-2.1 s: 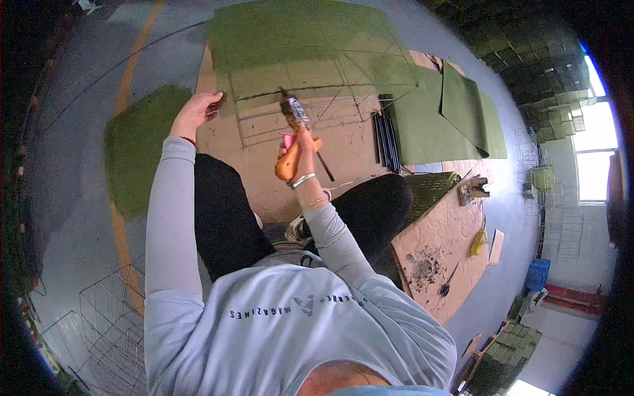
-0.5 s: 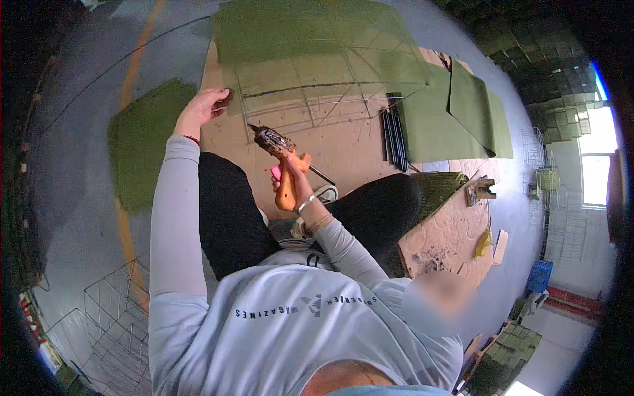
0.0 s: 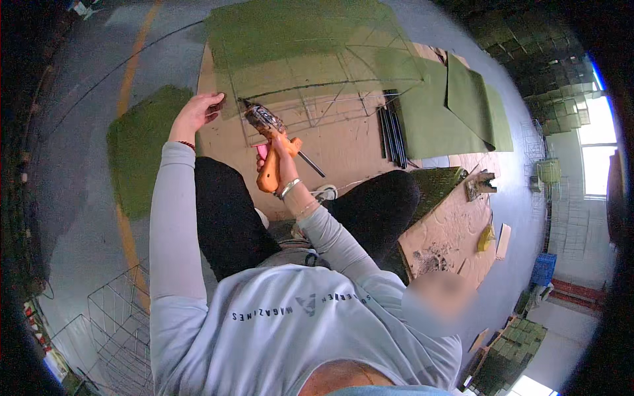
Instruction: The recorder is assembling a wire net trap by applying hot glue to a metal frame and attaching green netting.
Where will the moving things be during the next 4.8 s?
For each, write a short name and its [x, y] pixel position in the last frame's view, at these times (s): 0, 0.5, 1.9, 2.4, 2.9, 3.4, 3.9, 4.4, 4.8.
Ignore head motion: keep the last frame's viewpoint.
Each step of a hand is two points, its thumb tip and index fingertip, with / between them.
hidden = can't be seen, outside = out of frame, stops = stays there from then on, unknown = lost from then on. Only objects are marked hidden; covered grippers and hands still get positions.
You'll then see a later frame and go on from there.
orange hot glue gun: [273, 142] [332, 126] [416, 105] [467, 152] [480, 207] [478, 206] [474, 198] stops
metal wire trap frame: [309, 81] [307, 77] [304, 78] [307, 77] [318, 74] [315, 75] [307, 60] [302, 53] [337, 59]
green netting sheet: [305, 49] [302, 44] [303, 51] [308, 49] [318, 49] [313, 49] [305, 40] [305, 44] [339, 46]
left hand: [221, 94]/[221, 96] [222, 94]/[220, 96] [212, 101]/[210, 103] [209, 100]/[212, 101] [202, 97]/[203, 98] [203, 91]/[204, 93] [209, 66]/[209, 72] [237, 64]/[240, 64] [268, 98]/[267, 92]
right hand: [280, 137]/[269, 145] [345, 124]/[330, 125] [420, 106]/[413, 103] [461, 148]/[455, 147] [471, 201]/[459, 206] [470, 199]/[471, 210] [358, 125]/[359, 121] [344, 100]/[341, 99] [410, 145]/[407, 146]

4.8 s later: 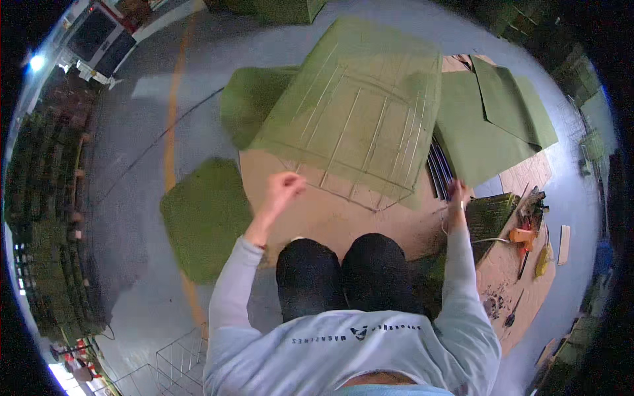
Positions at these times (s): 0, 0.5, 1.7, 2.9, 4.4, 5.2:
metal wire trap frame: [355, 124] [358, 118] [389, 119] [303, 175] [296, 152] [293, 173]
green netting sheet: [352, 109] [359, 104] [386, 124] [303, 170] [257, 160] [280, 162]
black glue stick: hidden hidden hidden [353, 156] [335, 166] [464, 139]
left hand: [299, 186]/[296, 177] [248, 157]/[249, 151] [305, 59]/[302, 61] [108, 106]/[123, 106] [150, 158]/[139, 141] [165, 134]/[164, 126]
right hand: [451, 179]/[448, 181] [343, 192]/[332, 188] [384, 224]/[382, 232] [493, 150]/[480, 140] [370, 170]/[370, 169] [458, 181]/[458, 182]

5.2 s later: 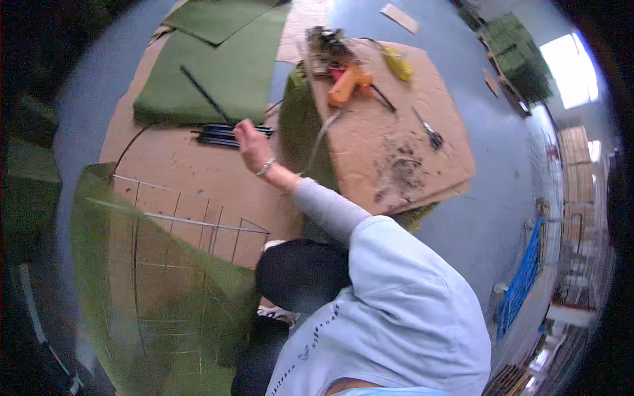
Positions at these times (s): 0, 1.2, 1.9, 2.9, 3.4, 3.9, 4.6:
metal wire trap frame: [178, 272] [153, 292] [135, 278] [142, 293] [140, 276] [146, 290] [144, 286]
green netting sheet: [158, 297] [149, 299] [142, 286] [147, 297] [145, 281] [146, 290] [143, 287]
black glue stick: [208, 97] [408, 115] stops
left hand: [117, 376]/[111, 370] [109, 369]/[111, 366] [131, 347]/[130, 345] [170, 366]/[168, 365] [158, 368]/[155, 365] [170, 372]/[166, 370] [180, 375]/[177, 370]
right hand: [245, 132]/[248, 130] [173, 181]/[167, 175] [129, 161]/[134, 142] [144, 158]/[145, 160] [192, 135]/[190, 129] [185, 142]/[186, 141] [201, 156]/[200, 151]

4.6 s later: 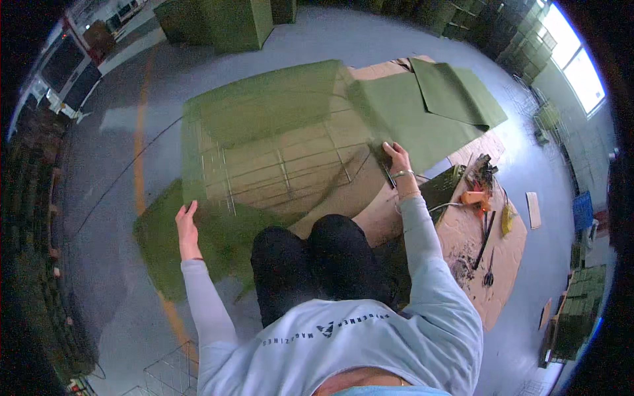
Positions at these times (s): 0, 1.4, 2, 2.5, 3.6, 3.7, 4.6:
metal wire trap frame: [277, 144] [282, 139] [285, 141] [283, 143] [289, 137] [289, 138] [281, 132]
green netting sheet: [275, 144] [280, 139] [285, 141] [283, 143] [289, 137] [289, 138] [281, 139]
left hand: [193, 202]/[192, 200] [196, 196]/[196, 197] [197, 199]/[194, 199] [206, 194]/[203, 199] [206, 199]/[202, 210] [206, 199]/[201, 215] [193, 134]/[184, 143]
right hand: [385, 144]/[382, 143] [381, 155]/[380, 157] [378, 157]/[377, 157] [387, 156]/[386, 157] [378, 158]/[380, 158] [378, 159]/[379, 158] [391, 105]/[392, 107]

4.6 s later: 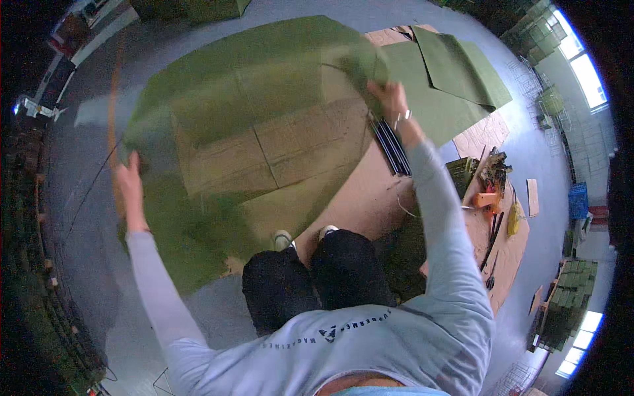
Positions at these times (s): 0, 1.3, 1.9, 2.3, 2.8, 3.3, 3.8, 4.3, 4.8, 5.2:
metal wire trap frame: [253, 124] [259, 123] [255, 120] [264, 123] [268, 128] [248, 133] [249, 131] [259, 128] [282, 122] [279, 124]
green netting sheet: [253, 134] [263, 134] [255, 126] [263, 129] [267, 134] [249, 135] [251, 134] [260, 134] [285, 129] [280, 129]
left hand: [148, 139]/[141, 149] [165, 176]/[163, 174] [163, 196]/[161, 190] [170, 209]/[168, 204] [172, 215]/[167, 212] [172, 213]/[173, 208] [173, 212]/[175, 207] [179, 216]/[177, 223] [191, 218]/[185, 216] [190, 217]/[185, 230]
right hand: [395, 83]/[396, 85] [392, 102]/[395, 103] [386, 116]/[390, 113] [390, 132]/[391, 132] [392, 136]/[389, 139] [391, 132]/[390, 133] [395, 132]/[396, 136] [389, 133]/[387, 133] [393, 139]/[392, 140] [389, 139]/[390, 140]

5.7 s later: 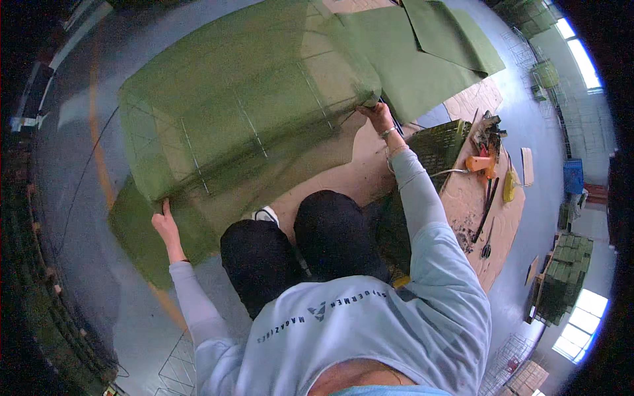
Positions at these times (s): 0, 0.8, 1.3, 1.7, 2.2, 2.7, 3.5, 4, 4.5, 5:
metal wire trap frame: [241, 104] [238, 82] [229, 81] [232, 94] [233, 114] [227, 127] [243, 122] [242, 122] [227, 126] [231, 122]
green netting sheet: [243, 109] [241, 97] [229, 85] [233, 98] [234, 116] [228, 129] [243, 122] [242, 122] [227, 126] [231, 122]
left hand: [167, 201]/[164, 220] [113, 106]/[110, 104] [122, 127]/[120, 131] [125, 137]/[121, 142] [145, 166]/[133, 153] [162, 205]/[153, 188] [166, 224]/[163, 212] [170, 219]/[168, 213] [172, 221]/[168, 217] [175, 205]/[185, 204]
right hand: [367, 104]/[363, 97] [342, 16]/[355, 5] [325, 40]/[340, 32] [345, 50]/[349, 48] [358, 90]/[349, 77] [357, 120]/[350, 99] [370, 140]/[369, 124] [370, 127]/[376, 126] [368, 123]/[366, 123] [360, 125]/[361, 124]

